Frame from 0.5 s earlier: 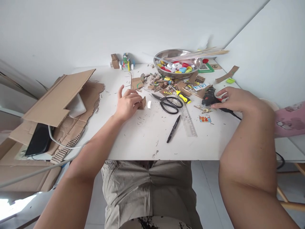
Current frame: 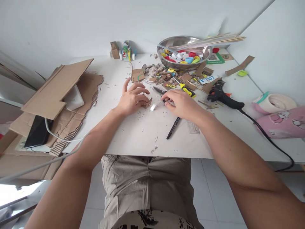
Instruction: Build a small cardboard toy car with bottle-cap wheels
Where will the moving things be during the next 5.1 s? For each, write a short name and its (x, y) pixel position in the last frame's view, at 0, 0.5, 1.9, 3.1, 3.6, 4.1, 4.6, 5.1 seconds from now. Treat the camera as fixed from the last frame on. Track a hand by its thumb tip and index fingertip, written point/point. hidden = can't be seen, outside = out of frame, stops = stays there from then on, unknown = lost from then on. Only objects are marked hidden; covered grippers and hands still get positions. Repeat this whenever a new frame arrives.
white bottle cap: hidden hidden hidden (156, 105) (164, 98) stops
white bottle cap: (153, 107) (153, 107) (138, 112) hidden hidden hidden (141, 117) (140, 116)
left hand: (142, 100)/(143, 105) (141, 94)/(142, 91) (147, 92)/(144, 97) (164, 110)/(160, 103) (142, 106)/(147, 109) (142, 105)/(143, 110) (152, 106)/(149, 112) (151, 105)/(148, 111)
right hand: (165, 101)/(159, 102) (158, 108)/(147, 105) (154, 115)/(149, 111) (157, 102)/(154, 96) (156, 102)/(163, 96) (156, 102)/(160, 97) (163, 98)/(155, 95) (161, 101)/(154, 96)

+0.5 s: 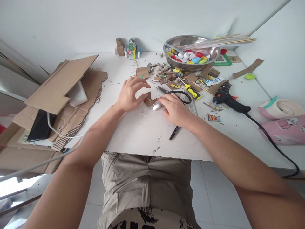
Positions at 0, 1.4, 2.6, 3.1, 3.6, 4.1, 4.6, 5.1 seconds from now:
small folded cardboard car chassis: (150, 101) (147, 104) (155, 105) (151, 105) (149, 105) (155, 106) stops
white bottle cap: hidden hidden (161, 104) (169, 98) (167, 99) stops
white bottle cap: (156, 107) (141, 111) hidden hidden hidden (144, 116) (144, 115) hidden
left hand: (145, 93)/(146, 90) (151, 91)/(148, 96) (169, 110)/(164, 102) (145, 105)/(150, 108) (146, 104)/(147, 109) (157, 106)/(153, 112) (155, 105)/(151, 111) (153, 104)/(150, 110)
right hand: (161, 108)/(151, 104) (157, 115)/(153, 110) (163, 102)/(159, 96) (160, 102)/(168, 96) (161, 102)/(165, 97) (169, 98)/(160, 94) (167, 101)/(159, 96) (159, 106)/(159, 98)

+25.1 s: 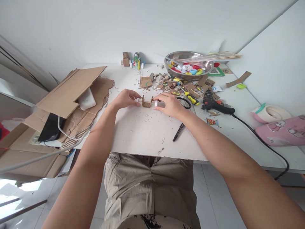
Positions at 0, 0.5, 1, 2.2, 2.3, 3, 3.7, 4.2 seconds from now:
right hand: (152, 108)/(149, 102) (145, 103)/(143, 101) (143, 101)/(140, 104) (141, 101)/(139, 104) (142, 101)/(140, 104) (142, 102)/(141, 105) (142, 103)/(141, 98) (153, 105)/(150, 99)

